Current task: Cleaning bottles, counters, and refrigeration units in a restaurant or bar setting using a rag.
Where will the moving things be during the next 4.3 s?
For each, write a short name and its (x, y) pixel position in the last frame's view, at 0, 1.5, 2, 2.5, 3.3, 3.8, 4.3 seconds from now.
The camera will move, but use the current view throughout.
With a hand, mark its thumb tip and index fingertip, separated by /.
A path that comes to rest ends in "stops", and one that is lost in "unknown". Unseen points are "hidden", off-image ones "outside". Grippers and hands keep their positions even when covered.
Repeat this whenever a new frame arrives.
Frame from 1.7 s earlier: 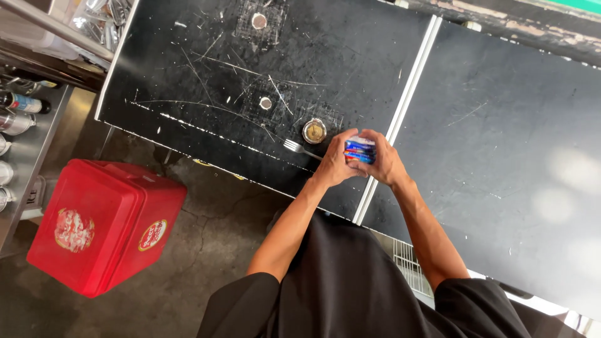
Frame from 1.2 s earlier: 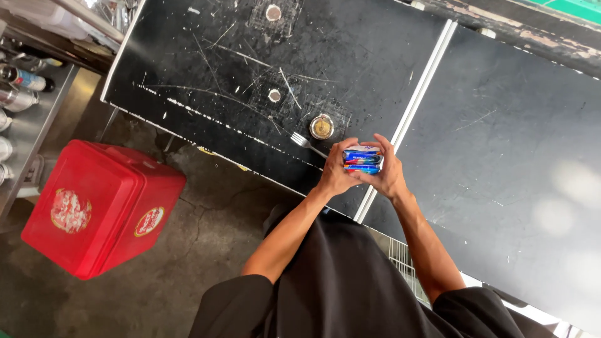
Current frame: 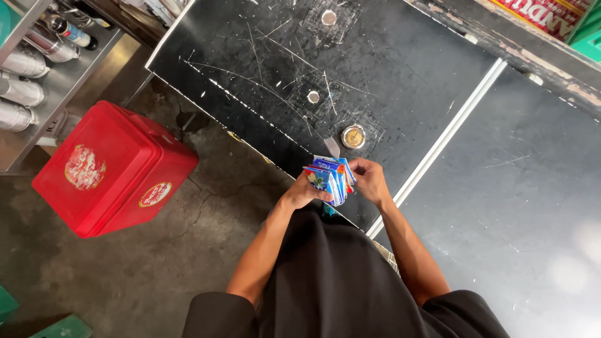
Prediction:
bunch of blue and red sachets: (329, 178) (136, 134) (56, 167) outside outside outside (10, 199)
small round metal cup: (353, 137) (161, 93) (79, 123) outside outside outside outside
metal fork: (335, 153) (110, 128) (37, 172) outside outside outside (18, 218)
left hand: (330, 198)/(338, 172) (155, 134)/(134, 121) (67, 153)/(51, 157) outside outside outside (10, 193)/(11, 206)
right hand: (346, 169)/(346, 169) (157, 89)/(155, 90) (74, 120)/(75, 121) outside outside outside outside

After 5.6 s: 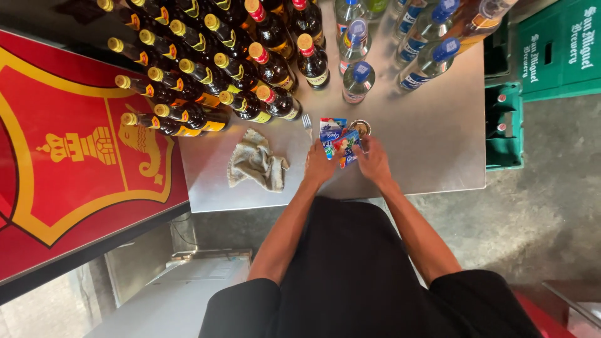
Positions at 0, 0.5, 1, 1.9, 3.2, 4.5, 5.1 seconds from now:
bunch of blue and red sachets: (337, 140) (339, 135) (344, 138) (255, 197) (199, 181) (215, 159) (218, 156)
left hand: (343, 152)/(318, 138) (343, 154)/(317, 133) (348, 155)/(320, 129) (266, 200)/(262, 181) (225, 185)/(212, 165) (244, 164)/(201, 159) (249, 165)/(206, 155)
right hand: (355, 145)/(364, 136) (346, 144)/(352, 134) (345, 147)/(350, 140) (333, 137)/(333, 106) (226, 193)/(200, 155) (241, 147)/(219, 130) (411, 105)/(427, 112)

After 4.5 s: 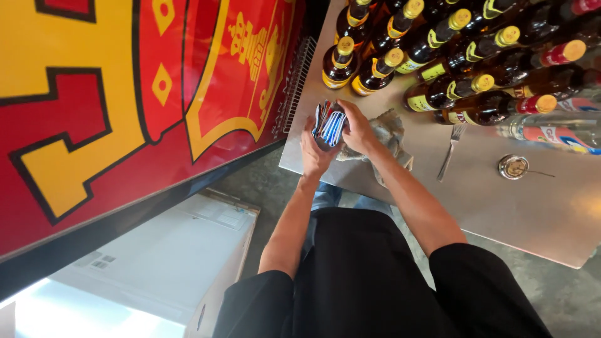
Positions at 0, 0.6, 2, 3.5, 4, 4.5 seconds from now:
bunch of blue and red sachets: (329, 126) (337, 124) (312, 140) (360, 142) (353, 160) (353, 160)
small round metal cup: (513, 167) (513, 167) (292, 113) (338, 124) stops
metal fork: (450, 151) (450, 151) (450, 151) (450, 151) (454, 176) (345, 182)
left hand: (342, 143)/(309, 118) (343, 146)/(314, 117) (327, 149)/(303, 124) (332, 160)/(324, 134) (349, 187)/(347, 181) (335, 187)/(332, 182)
right hand: (345, 126)/(339, 100) (519, 165)/(535, 179) (292, 109)/(289, 109) (355, 167)/(378, 142) (438, 181)/(446, 181) (334, 190)/(338, 186)

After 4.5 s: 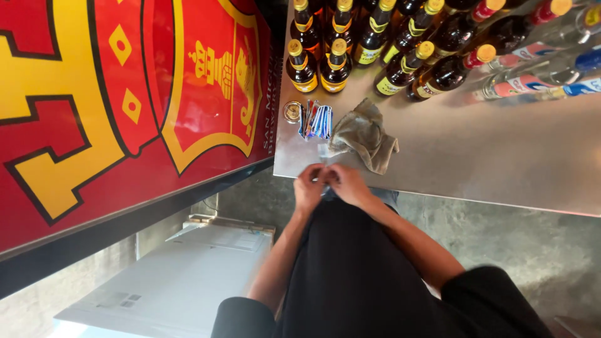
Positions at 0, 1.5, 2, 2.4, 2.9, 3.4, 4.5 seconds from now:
gray-beige cleaning rag: (363, 136) (393, 162) (451, 158) (574, 202) (484, 245) (378, 274) outside
left hand: (327, 171)/(325, 168) (276, 168)/(274, 162) (314, 193)/(313, 190) (359, 203)/(362, 199) (372, 244)/(375, 241) (396, 292)/(405, 273) outside
right hand: (330, 176)/(332, 170) (364, 175)/(377, 151) (446, 160)/(470, 140) (546, 181)/(583, 177) (480, 261)/(495, 248) (408, 315)/(426, 309) outside

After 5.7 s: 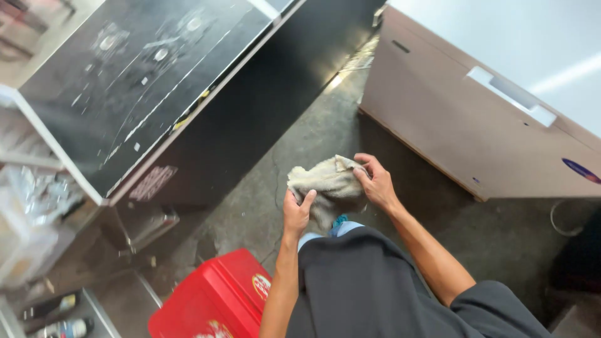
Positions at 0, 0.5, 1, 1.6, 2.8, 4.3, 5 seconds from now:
gray-beige cleaning rag: (328, 186) (381, 130) (403, 101) (426, 101) (518, 83) (511, 88) outside
left hand: (311, 188)/(307, 179) (360, 135)/(359, 116) (379, 92)/(378, 87) (420, 89)/(417, 92) (405, 71)/(407, 69) (443, 122)/(457, 114) (445, 118)/(459, 110)
right hand: (356, 170)/(356, 158) (394, 142)/(412, 129) (422, 114)/(426, 115) (461, 109)/(463, 111) (481, 69)/(526, 71) (481, 81)/(525, 72) outside

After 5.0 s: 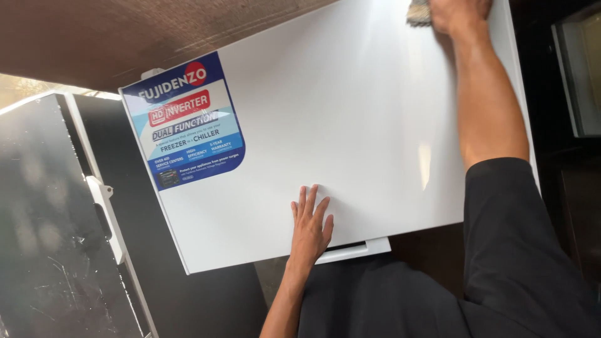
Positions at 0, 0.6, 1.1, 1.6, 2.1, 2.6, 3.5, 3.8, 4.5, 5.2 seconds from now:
gray-beige cleaning rag: (441, 11) (455, 55) (281, 41) (162, 94) (218, 216) (416, 179) (539, 20) outside (553, 32) (555, 187)
left hand: (328, 217)/(328, 199) (342, 202)/(346, 189) (265, 216)/(262, 205) (236, 242)/(229, 235) (252, 234)/(222, 223) (435, 211)/(414, 177) (494, 119)/(482, 82) (478, 111)/(468, 75) (470, 137)/(458, 101) (456, 145)/(455, 114)
right hand: outside/(437, 3) (419, 54)/(457, 31) (250, 56)/(267, 22) (150, 133)/(144, 94) (242, 249)/(215, 237) (396, 209)/(396, 181) (508, 21)/outside outside (545, 21)/(577, 8) (536, 185)/(579, 182)

